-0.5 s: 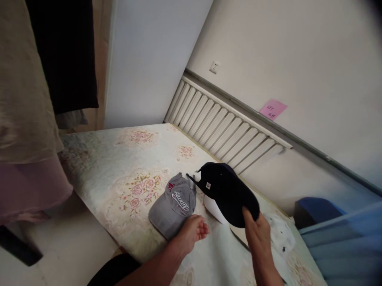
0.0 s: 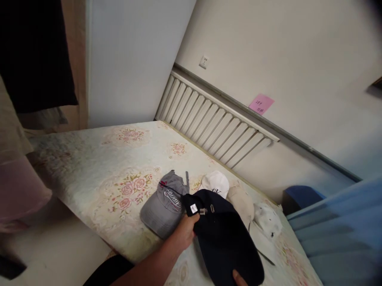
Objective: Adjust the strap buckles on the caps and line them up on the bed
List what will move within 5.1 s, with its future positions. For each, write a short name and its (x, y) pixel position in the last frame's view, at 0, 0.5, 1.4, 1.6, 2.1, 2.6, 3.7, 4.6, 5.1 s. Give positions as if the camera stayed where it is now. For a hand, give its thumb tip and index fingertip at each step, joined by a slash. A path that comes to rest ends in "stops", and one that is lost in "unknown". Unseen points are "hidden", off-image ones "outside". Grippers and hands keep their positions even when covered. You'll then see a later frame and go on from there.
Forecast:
navy cap with white lettering: (223, 235) (217, 253) (216, 253) (216, 255) (214, 250) (210, 247) (203, 252) (209, 268) (208, 275)
left hand: (202, 213)/(201, 210) (207, 228)/(210, 223) (197, 221)/(199, 217) (197, 220)/(199, 216) (196, 218)/(197, 211) (199, 199)/(199, 192) (196, 201)/(195, 203) (199, 248)/(201, 251) (206, 253)/(197, 258)

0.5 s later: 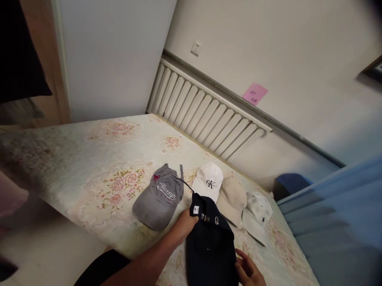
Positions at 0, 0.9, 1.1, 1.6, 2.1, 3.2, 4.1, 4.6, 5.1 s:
navy cap with white lettering: (210, 241) (210, 240) (210, 242) (207, 238) (203, 236) (197, 241) (202, 256) (201, 263) (202, 264)
left hand: (200, 219)/(203, 213) (191, 213)/(193, 209) (191, 212)/(193, 208) (190, 210)/(190, 203) (192, 192)/(192, 184) (188, 194)/(187, 196) (190, 239)/(193, 242) (198, 243)/(189, 249) (195, 240)/(188, 249)

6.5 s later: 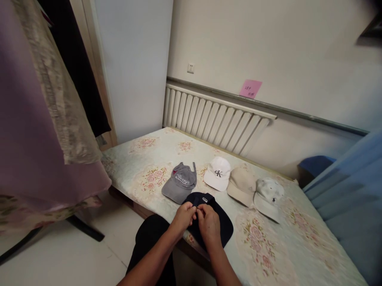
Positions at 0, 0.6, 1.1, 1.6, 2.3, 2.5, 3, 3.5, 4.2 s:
left hand: (196, 206)/(195, 212) (195, 209)/(196, 212) (197, 213)/(196, 219) (197, 212)/(196, 218) (196, 211)/(196, 217) (195, 211)/(195, 215) (196, 213)/(195, 211) (194, 218)/(196, 215) (192, 218)/(192, 215)
right hand: (200, 210)/(197, 211) (205, 204)/(204, 208) (205, 205)/(206, 208) (204, 205)/(205, 209) (203, 206)/(202, 210) (201, 207)/(200, 210) (199, 208)/(197, 212) (198, 213)/(197, 217) (205, 204)/(205, 207)

